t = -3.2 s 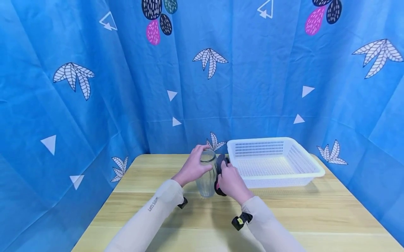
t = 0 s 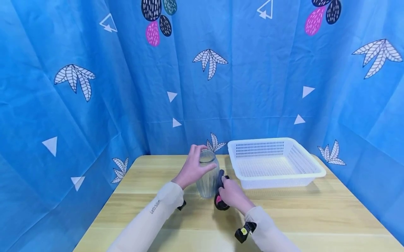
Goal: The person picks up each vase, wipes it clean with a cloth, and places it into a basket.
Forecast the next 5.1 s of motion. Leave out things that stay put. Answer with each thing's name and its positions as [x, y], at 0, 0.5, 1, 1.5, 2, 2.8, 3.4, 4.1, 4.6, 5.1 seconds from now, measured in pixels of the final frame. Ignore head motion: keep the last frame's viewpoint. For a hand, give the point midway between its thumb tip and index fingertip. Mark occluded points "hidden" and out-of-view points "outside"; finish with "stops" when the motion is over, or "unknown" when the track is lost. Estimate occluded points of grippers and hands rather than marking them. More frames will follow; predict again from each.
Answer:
dark gray and pink cloth: [220, 190] [219, 167] [220, 190] [222, 188] [221, 167] [221, 194] [219, 169] [220, 192] [221, 179] [220, 175]
right hand: [218, 181] [217, 161] [218, 182] [220, 179] [219, 162] [218, 186] [217, 163] [217, 186] [219, 170] [220, 167]

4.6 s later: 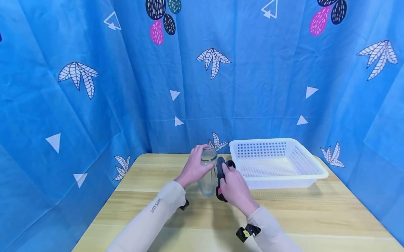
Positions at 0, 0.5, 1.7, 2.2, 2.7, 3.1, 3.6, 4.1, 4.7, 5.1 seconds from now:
dark gray and pink cloth: [222, 178] [222, 174] [222, 173] [222, 182] [222, 192] [223, 176] [223, 177] [221, 193] [220, 174] [220, 179]
right hand: [220, 170] [221, 166] [220, 166] [220, 176] [219, 188] [220, 168] [221, 170] [218, 190] [217, 167] [218, 172]

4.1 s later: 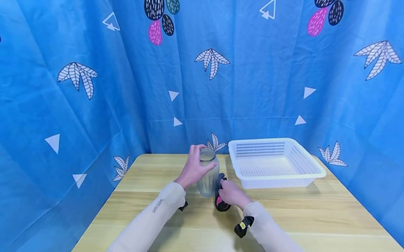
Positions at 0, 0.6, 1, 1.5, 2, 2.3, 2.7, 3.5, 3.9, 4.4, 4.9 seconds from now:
dark gray and pink cloth: [220, 193] [219, 174] [219, 178] [220, 193] [220, 172] [220, 169] [221, 183] [222, 181] [221, 170] [221, 190] [221, 184]
right hand: [217, 190] [216, 167] [217, 171] [217, 187] [218, 165] [218, 162] [218, 178] [219, 173] [219, 163] [217, 187] [219, 176]

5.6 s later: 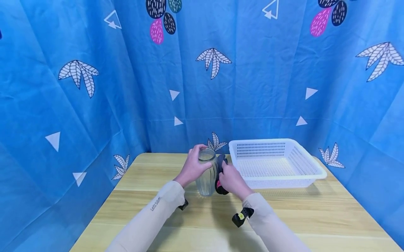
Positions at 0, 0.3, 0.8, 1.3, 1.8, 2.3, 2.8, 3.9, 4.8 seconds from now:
dark gray and pink cloth: [221, 174] [220, 190] [221, 182] [220, 166] [220, 190] [220, 188] [220, 168] [221, 190] [219, 174]
right hand: [218, 167] [216, 186] [218, 173] [218, 159] [217, 183] [218, 180] [216, 159] [216, 180] [215, 163]

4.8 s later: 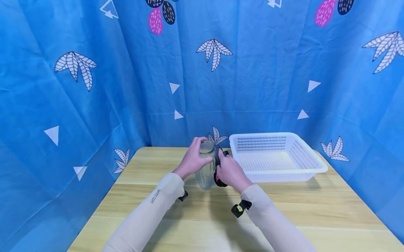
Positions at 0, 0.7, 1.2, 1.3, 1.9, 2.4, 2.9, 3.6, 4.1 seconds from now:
dark gray and pink cloth: [220, 167] [219, 183] [220, 170] [219, 166] [220, 168] [220, 182] [220, 164] [220, 182] [221, 182]
right hand: [216, 157] [216, 174] [216, 159] [215, 156] [216, 158] [216, 172] [216, 154] [216, 172] [217, 171]

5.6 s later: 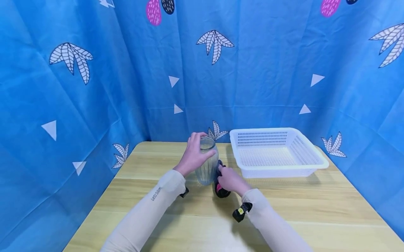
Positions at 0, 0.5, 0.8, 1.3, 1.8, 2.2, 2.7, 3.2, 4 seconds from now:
dark gray and pink cloth: [220, 180] [221, 159] [222, 161] [220, 178] [219, 171] [220, 158] [220, 173] [220, 176] [220, 158]
right hand: [216, 171] [218, 150] [218, 152] [215, 169] [217, 161] [216, 148] [215, 165] [215, 165] [216, 149]

